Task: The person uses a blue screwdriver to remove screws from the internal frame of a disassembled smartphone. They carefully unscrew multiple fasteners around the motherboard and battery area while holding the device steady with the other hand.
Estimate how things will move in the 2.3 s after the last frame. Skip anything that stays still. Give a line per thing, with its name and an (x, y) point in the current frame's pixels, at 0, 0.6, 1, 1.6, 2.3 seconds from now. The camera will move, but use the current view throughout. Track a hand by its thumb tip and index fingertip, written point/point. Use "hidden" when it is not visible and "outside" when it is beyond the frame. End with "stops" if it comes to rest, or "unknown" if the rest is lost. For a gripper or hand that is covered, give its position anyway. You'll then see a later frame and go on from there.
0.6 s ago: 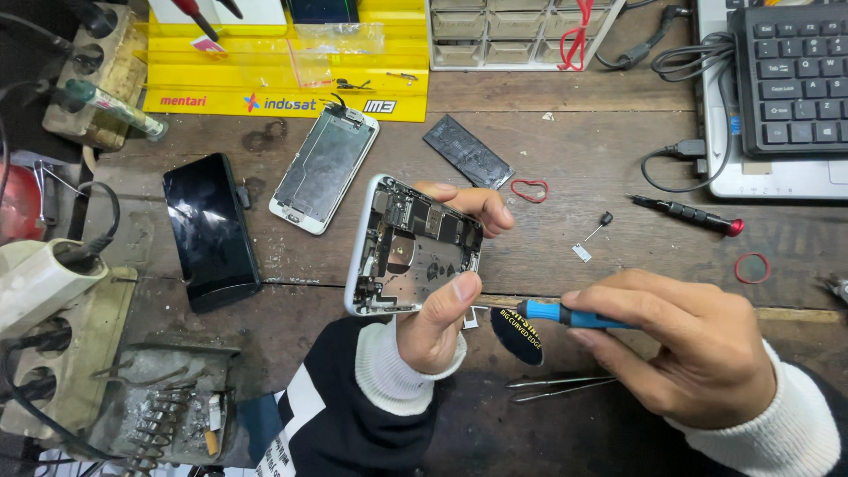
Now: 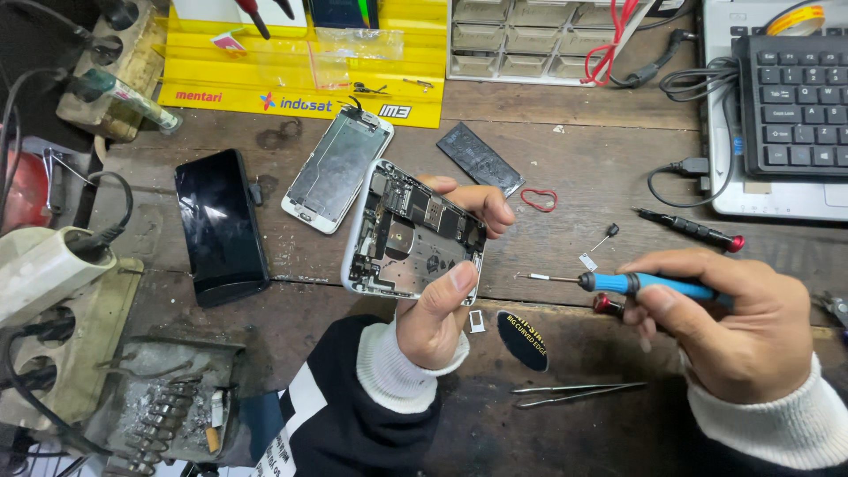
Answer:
open smartphone chassis with motherboard: (415, 235) (430, 215) (453, 226) (450, 230) (470, 242)
blue screwdriver: (629, 284) (645, 259) (652, 255) (637, 270) (658, 244)
left hand: (465, 272)/(450, 193) (459, 241)/(485, 190) (473, 254)/(519, 199) (479, 271)/(511, 200) (498, 280)/(540, 199)
right hand: (643, 288)/(629, 275) (659, 265)/(649, 249) (659, 259)/(653, 238) (652, 276)/(659, 251) (667, 251)/(684, 229)

